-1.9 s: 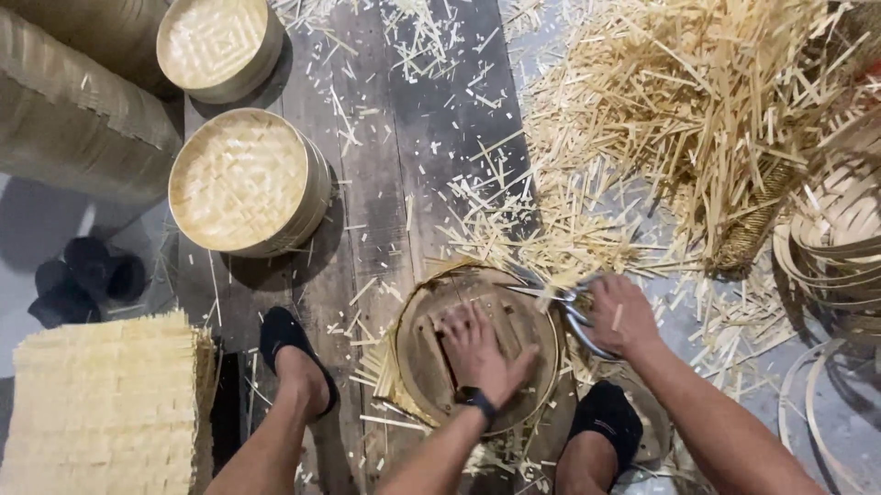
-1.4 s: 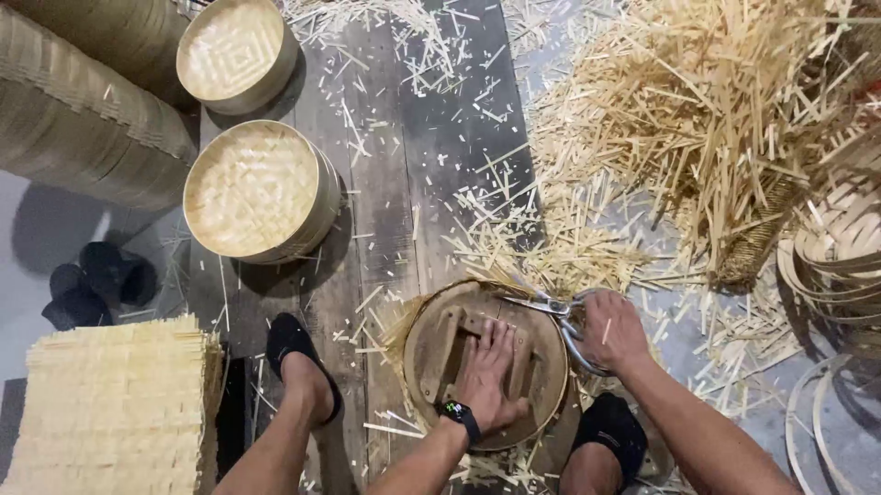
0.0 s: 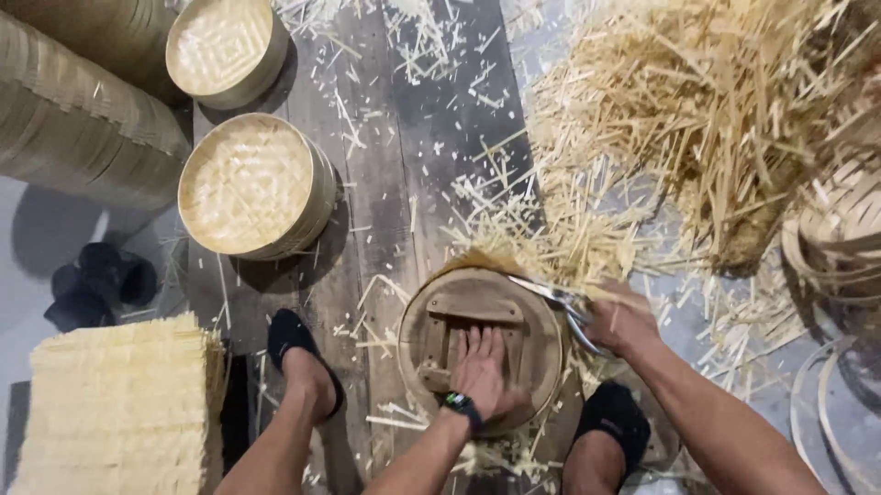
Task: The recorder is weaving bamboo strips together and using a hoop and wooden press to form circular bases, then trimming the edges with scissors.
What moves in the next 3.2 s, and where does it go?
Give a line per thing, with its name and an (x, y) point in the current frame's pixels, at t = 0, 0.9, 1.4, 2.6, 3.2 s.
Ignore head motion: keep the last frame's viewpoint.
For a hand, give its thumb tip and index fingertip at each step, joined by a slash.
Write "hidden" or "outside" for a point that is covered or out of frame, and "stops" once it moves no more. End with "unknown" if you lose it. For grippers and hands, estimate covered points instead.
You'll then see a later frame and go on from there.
large metal scissors: (567, 302) (570, 319) (561, 303) (561, 296) (657, 293)
round wooden press: (480, 349) (480, 349) (484, 357) (481, 358) (483, 371)
round woven bamboo tray: (480, 351) (480, 350) (484, 359) (481, 359) (483, 373)
left hand: (522, 385)/(489, 321) (488, 392)/(500, 343) (490, 406)/(503, 349) (468, 402)/(499, 382) (515, 287)/(510, 284)
right hand: (587, 323)/(593, 307) (574, 338)/(596, 304) (561, 315)/(580, 280) (577, 303)/(581, 287) (558, 368)/(563, 375)

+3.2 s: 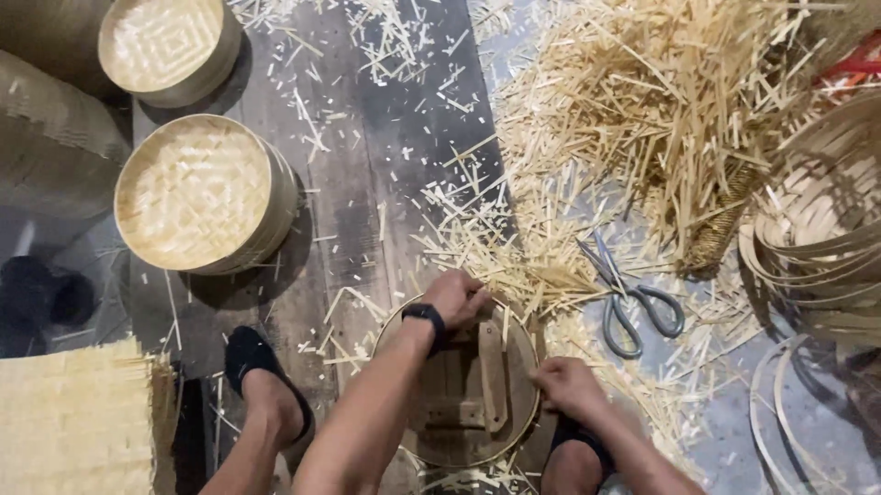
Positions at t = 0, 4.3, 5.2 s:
round wooden press: (458, 381) (416, 333) (416, 333)
round woven bamboo tray: (458, 382) (170, 172) (174, 181)
left hand: (486, 293)/(481, 290) (221, 240)/(228, 219) (185, 425)/(111, 409)

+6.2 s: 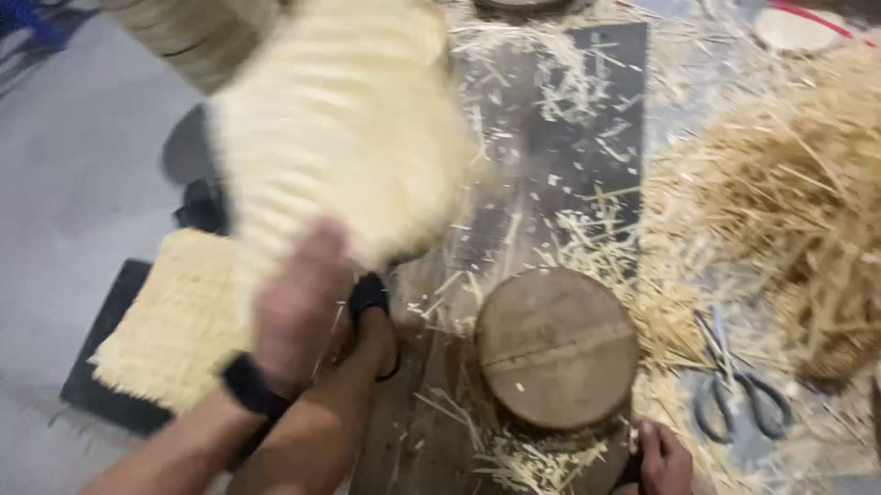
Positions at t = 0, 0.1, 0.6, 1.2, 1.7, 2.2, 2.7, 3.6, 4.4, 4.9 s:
square woven bamboo mat: (337, 144) (500, 231) (563, 363) (614, 374) (560, 361) (551, 350) (538, 339) (541, 336) hidden hidden
left hand: (320, 283)/(336, 239) (448, 351)/(481, 326) (484, 341)/(467, 326) (576, 420)/(572, 418) (474, 345)/(467, 341) (549, 408)/(559, 354) (539, 434)/(545, 363) (541, 431)/(547, 362) unknown
right hand: (660, 425)/(641, 427) (683, 417)/(650, 413) (648, 400)/(648, 397) (564, 406)/(568, 357) (561, 406)/(567, 358) (606, 391)/(610, 357) outside outside unknown

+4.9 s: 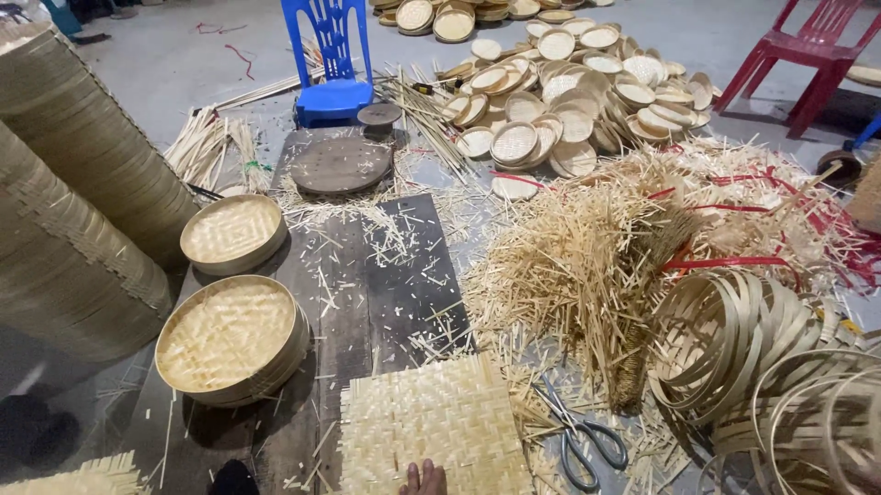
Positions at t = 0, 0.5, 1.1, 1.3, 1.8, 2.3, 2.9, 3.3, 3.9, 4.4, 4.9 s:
square woven bamboo mat: hidden (437, 440) (437, 440) (437, 440) (437, 440) (437, 440) (437, 440) (437, 440) (437, 440) (448, 424) (444, 444)
thin bamboo hoop: hidden (668, 378) (446, 400) (452, 402) (438, 423) (441, 441) (443, 443) (445, 451) (442, 457) (451, 449) (448, 462)

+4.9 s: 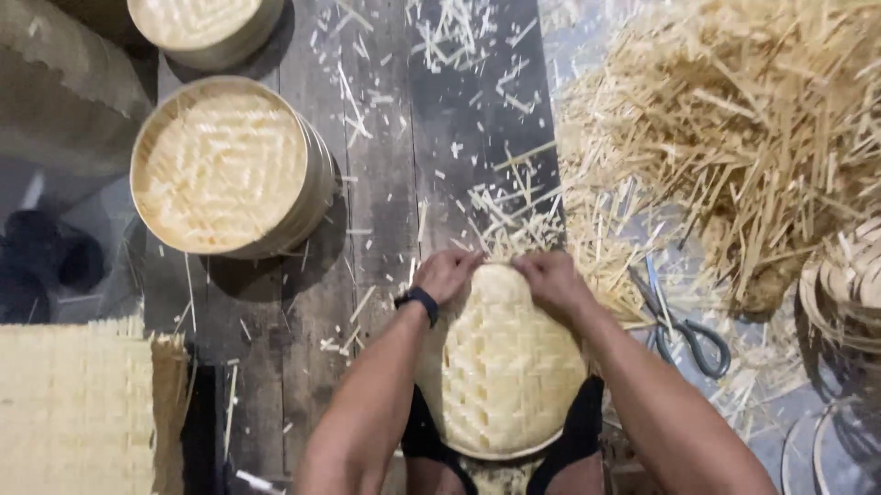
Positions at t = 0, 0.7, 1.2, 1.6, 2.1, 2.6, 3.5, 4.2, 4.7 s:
large metal scissors: (672, 326) (672, 326) (672, 326) (672, 326) (672, 326) (672, 326) (624, 377) (635, 350) (607, 343)
round wooden press: hidden hidden hidden hidden (518, 321) (529, 389) (516, 385) (512, 388) (519, 399)
square woven bamboo mat: (502, 355) (506, 350) (493, 317) (493, 317) (515, 344) (527, 383) (517, 385) (510, 391) (517, 401)
thin bamboo hoop: (502, 357) (505, 351) (494, 322) (494, 322) (517, 344) (529, 390) (516, 388) (511, 390) (519, 402)
left hand: (482, 252)/(474, 271) (450, 265)/(444, 280) (364, 297)/(362, 303) (388, 316)/(391, 312) (372, 339)/(396, 339) (490, 348)/(455, 332) (569, 394)/(544, 340) (556, 429)/(557, 366) (551, 454)/(570, 391)
right hand: (514, 262)/(513, 279) (570, 275)/(565, 286) (709, 256)/(728, 270) (613, 355)/(621, 359) (691, 337)/(630, 330) (661, 360)/(694, 339) (618, 388)/(638, 371) (625, 361)/(657, 357) (607, 351)/(624, 326)

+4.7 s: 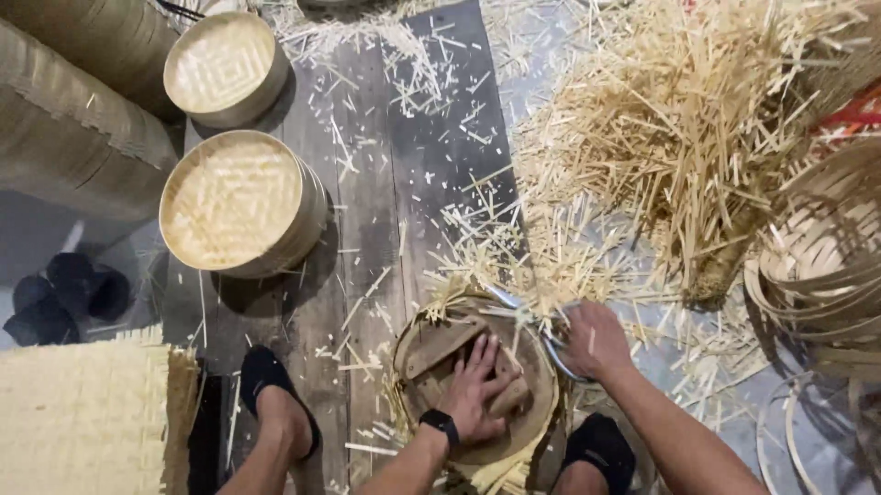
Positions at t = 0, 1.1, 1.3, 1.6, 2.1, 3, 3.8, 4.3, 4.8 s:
large metal scissors: (545, 325) (587, 345) (550, 338) (566, 332) (552, 338) (543, 330) (560, 338) (559, 348) (551, 352)
round wooden press: (475, 381) (464, 380) (471, 385) (467, 379) (461, 386) stops
square woven bamboo mat: (475, 385) (461, 383) (468, 388) (465, 382) (459, 387) stops
thin bamboo hoop: (475, 384) (464, 382) (471, 388) (467, 382) (460, 387) stops
left hand: (503, 430)/(520, 373) (507, 421)/(480, 357) (503, 436)/(490, 370) (468, 413)/(489, 371) (523, 382)/(458, 336) (491, 431)/(491, 357) (515, 403)/(472, 354) (499, 434)/(479, 370) (488, 453)/(484, 384)
right hand: (554, 340)/(568, 317) (594, 371)/(616, 343) (558, 357)/(579, 341) (577, 345)/(592, 333) (559, 357)/(570, 322) (549, 345)/(574, 355) (573, 352)/(588, 342) (555, 349)/(572, 341) (548, 368)/(576, 340)

